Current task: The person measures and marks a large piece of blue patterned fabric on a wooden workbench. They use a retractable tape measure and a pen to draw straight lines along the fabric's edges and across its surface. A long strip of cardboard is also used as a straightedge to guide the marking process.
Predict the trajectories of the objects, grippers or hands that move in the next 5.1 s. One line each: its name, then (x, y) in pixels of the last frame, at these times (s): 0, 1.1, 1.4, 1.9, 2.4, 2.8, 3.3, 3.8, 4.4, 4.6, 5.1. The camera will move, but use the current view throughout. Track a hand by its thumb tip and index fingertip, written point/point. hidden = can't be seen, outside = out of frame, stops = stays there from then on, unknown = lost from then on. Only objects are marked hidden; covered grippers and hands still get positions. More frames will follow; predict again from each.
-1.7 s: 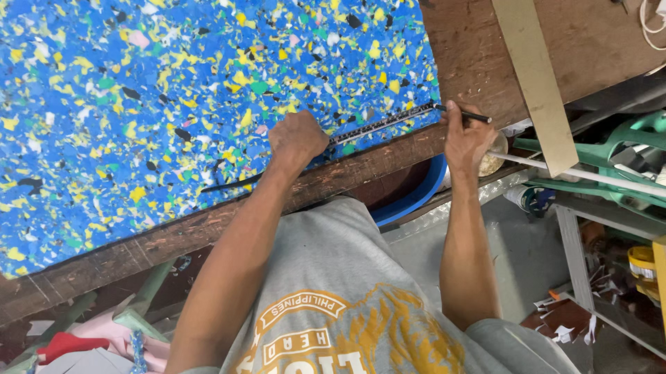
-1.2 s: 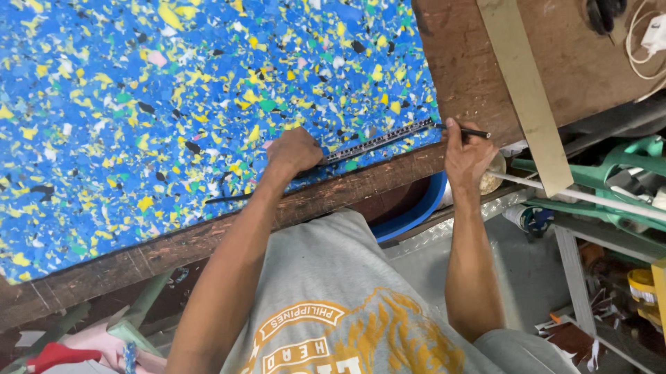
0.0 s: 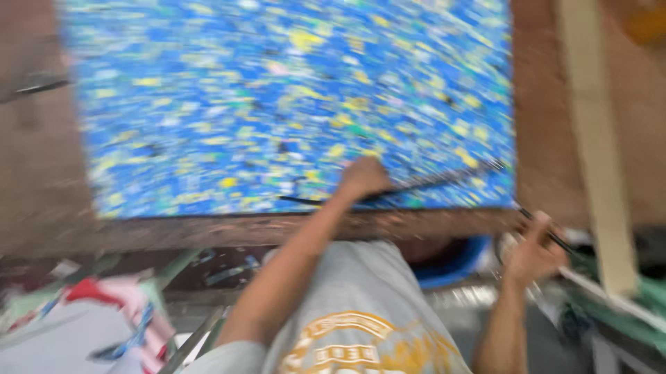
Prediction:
retractable tape measure: (377, 193) (48, 96) (12, 76) (52, 75) (52, 74) (57, 74) (58, 74) (67, 77) (77, 85) (78, 88) (64, 86)
black marking pen: (545, 231) (322, 162) (303, 173) (192, 86) (153, 60) (159, 59) (170, 47) (193, 70) (185, 67) (188, 73) (176, 67)
left hand: (392, 181)/(377, 179) (54, 94)/(52, 93) (20, 75)/(24, 74) (54, 74)/(62, 69) (49, 73)/(59, 61) (57, 76)/(69, 68) (57, 75)/(69, 68) (67, 78)/(79, 74) (77, 84)/(87, 82) (77, 87)/(88, 86) (65, 81)/(79, 78)
right hand: (543, 216)/(533, 221) (306, 165)/(319, 166) (288, 173)/(300, 176) (178, 90)/(187, 84) (145, 66)/(148, 56) (150, 64)/(153, 56) (157, 47)/(164, 52) (181, 66)/(188, 66) (171, 64)/(179, 65) (176, 68)/(182, 73) (163, 63)/(169, 67)

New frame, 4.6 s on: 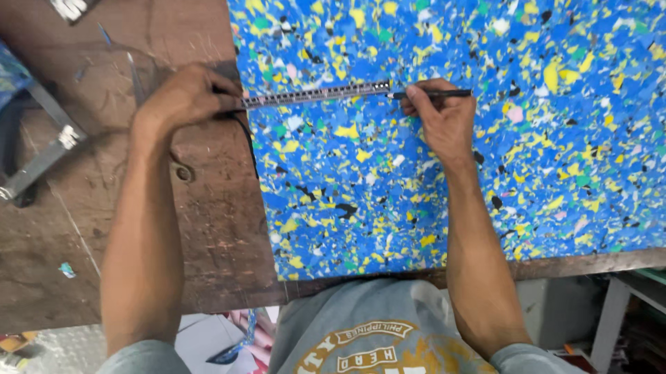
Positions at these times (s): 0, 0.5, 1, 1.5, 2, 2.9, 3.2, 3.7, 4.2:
retractable tape measure: (229, 103) (217, 104) (213, 99) (215, 103) (340, 92) (367, 88) (361, 88) (353, 89) (340, 89)
black marking pen: (431, 95) (432, 94) (430, 93) (429, 85) (487, 158) (475, 149) (520, 140) (556, 83) (554, 75)
left hand: (233, 104)/(235, 96) (221, 98)/(228, 88) (216, 96)/(220, 87) (215, 100)/(220, 89) (340, 80)/(338, 78) (363, 82)/(361, 70) (359, 80)/(359, 75) (351, 86)/(358, 83) (352, 83)/(354, 75)
right hand: (411, 88)/(410, 89) (409, 87)/(408, 87) (407, 87)/(406, 89) (405, 87)/(404, 91) (472, 148)/(468, 146) (462, 140)/(459, 141) (497, 126)/(499, 128) (530, 78)/(534, 75) (523, 71)/(527, 69)

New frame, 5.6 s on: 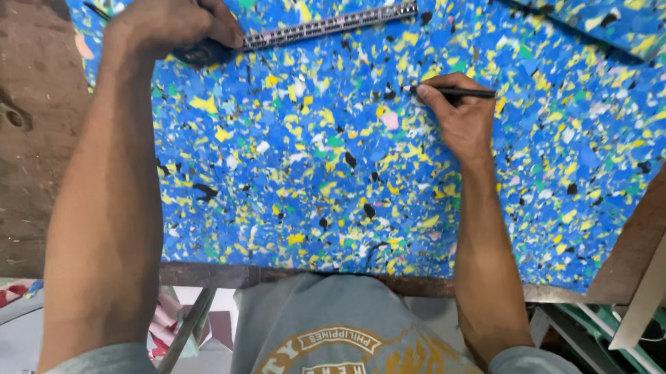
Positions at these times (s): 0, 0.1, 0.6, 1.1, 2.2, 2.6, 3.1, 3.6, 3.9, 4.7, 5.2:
retractable tape measure: (208, 51) (211, 57) (238, 77) (394, 97) (394, 96) (392, 93) (373, 91) (372, 90) (371, 92) (372, 89) (367, 87)
black marking pen: (454, 91) (454, 90) (501, 139) (513, 194) (596, 137) (600, 133) (603, 129) (604, 116) (601, 119) (600, 128) (594, 123)
left hand: (235, 42)/(236, 38) (234, 46)/(238, 40) (264, 66)/(265, 54) (396, 74)/(399, 73) (396, 82)/(406, 75) (398, 82)/(406, 75) (397, 87)/(402, 77) (396, 87)/(399, 77) (399, 87)/(401, 77) (398, 82)/(401, 74) (388, 78)/(394, 71)
right hand: (423, 93)/(427, 89) (422, 84)/(426, 81) (476, 134)/(479, 129) (496, 187)/(498, 184) (571, 126)/(575, 125) (573, 121)/(577, 121) (573, 119)/(577, 119) (573, 108)/(574, 107) (576, 110)/(576, 108) (574, 117)/(573, 116) (567, 112)/(566, 107)

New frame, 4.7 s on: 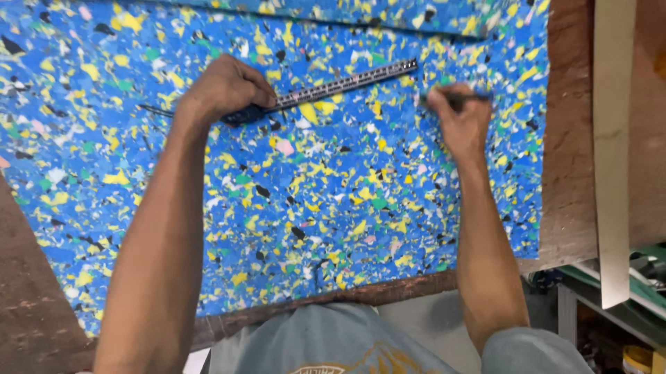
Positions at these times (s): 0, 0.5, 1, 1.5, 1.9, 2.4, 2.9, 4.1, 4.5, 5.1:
retractable tape measure: (248, 113) (245, 115) (304, 105) (380, 87) (383, 88) (379, 88) (378, 86) (404, 97) (499, 74) (485, 73)
black marking pen: (458, 98) (451, 95) (512, 97) (536, 93) (533, 93) (533, 91) (539, 100) (535, 83) (549, 74) (549, 80)
left hand: (268, 102)/(271, 95) (263, 101)/(269, 94) (317, 90)/(319, 83) (369, 82)/(374, 73) (370, 79)/(371, 72) (364, 77)/(367, 71) (368, 74)/(366, 69) (398, 84)/(395, 76) (507, 53)/(504, 53) (496, 52)/(491, 55)
right hand: (433, 94)/(435, 94) (426, 91)/(426, 88) (491, 93)/(490, 87) (527, 84)/(522, 80) (526, 82)/(520, 79) (525, 80)/(520, 79) (536, 85)/(531, 80) (524, 70)/(520, 70) (528, 70)/(526, 70) (523, 76)/(524, 76)

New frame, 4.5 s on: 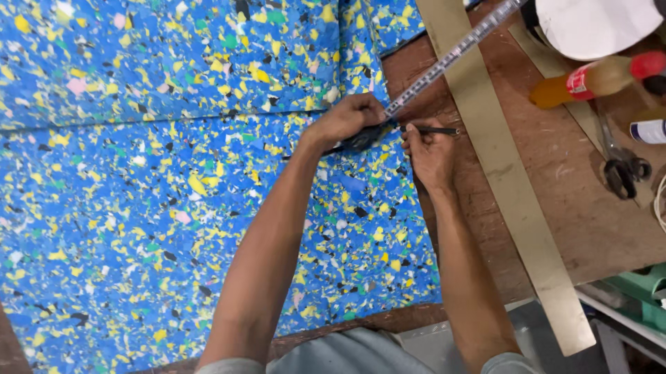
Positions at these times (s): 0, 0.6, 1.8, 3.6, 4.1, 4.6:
retractable tape measure: (364, 137) (358, 136) (355, 140) (398, 239) stops
black marking pen: (430, 129) (432, 134) (432, 133) hidden (268, 296) (267, 299)
left hand: (378, 117)/(380, 117) (375, 117)/(375, 119) (371, 120)/(374, 122) (369, 264)/(377, 251) (275, 296)/(273, 290) (274, 297)/(269, 292)
right hand: (408, 128)/(409, 127) (407, 133)/(410, 132) (408, 134)/(412, 133) (474, 200)/(497, 193) unknown

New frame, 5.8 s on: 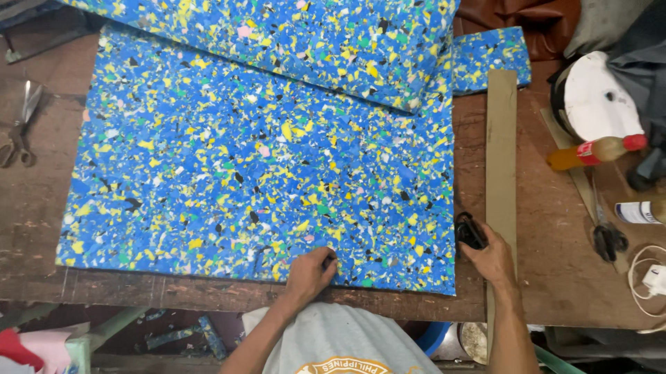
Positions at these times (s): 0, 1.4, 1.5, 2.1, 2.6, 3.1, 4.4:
retractable tape measure: (470, 232) (142, 325) (144, 310) (130, 299) (142, 305) (144, 299) (140, 295)
black marking pen: (327, 263) (217, 100) (208, 111) (220, 187) (163, 239) (163, 243) (187, 218)
left hand: (335, 263)/(333, 258) (170, 306)/(179, 307) (162, 294)/(170, 295) (152, 285)/(162, 285) (160, 292)/(168, 291) (163, 286)/(170, 280) (159, 284)/(165, 280)
right hand: (463, 244)/(480, 223) (207, 122)/(212, 116) (203, 128)/(208, 120) (218, 202)/(224, 200) (160, 248)/(152, 226) (159, 252)/(153, 231) (177, 232)/(184, 220)

